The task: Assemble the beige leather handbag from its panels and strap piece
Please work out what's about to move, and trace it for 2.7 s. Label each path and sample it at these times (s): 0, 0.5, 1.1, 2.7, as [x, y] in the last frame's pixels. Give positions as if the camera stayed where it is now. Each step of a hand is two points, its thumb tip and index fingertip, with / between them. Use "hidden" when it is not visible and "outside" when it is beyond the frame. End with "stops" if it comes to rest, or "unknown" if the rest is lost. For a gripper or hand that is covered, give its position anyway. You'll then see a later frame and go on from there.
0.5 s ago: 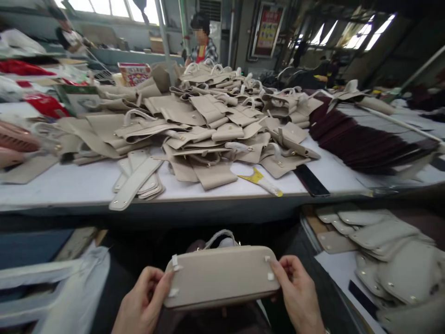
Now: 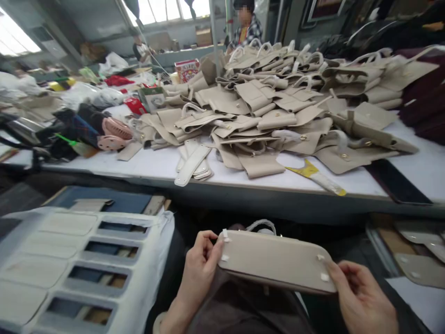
beige leather handbag: [275, 261] [275, 264] [266, 257] [273, 260]
left hand: [221, 241]/[217, 241] [229, 260]/[229, 234] [237, 271]/[247, 252] [220, 244]/[217, 224]
right hand: [329, 263]/[334, 270] [274, 295]/[278, 264] [260, 290]/[277, 246] [331, 267]/[323, 255]

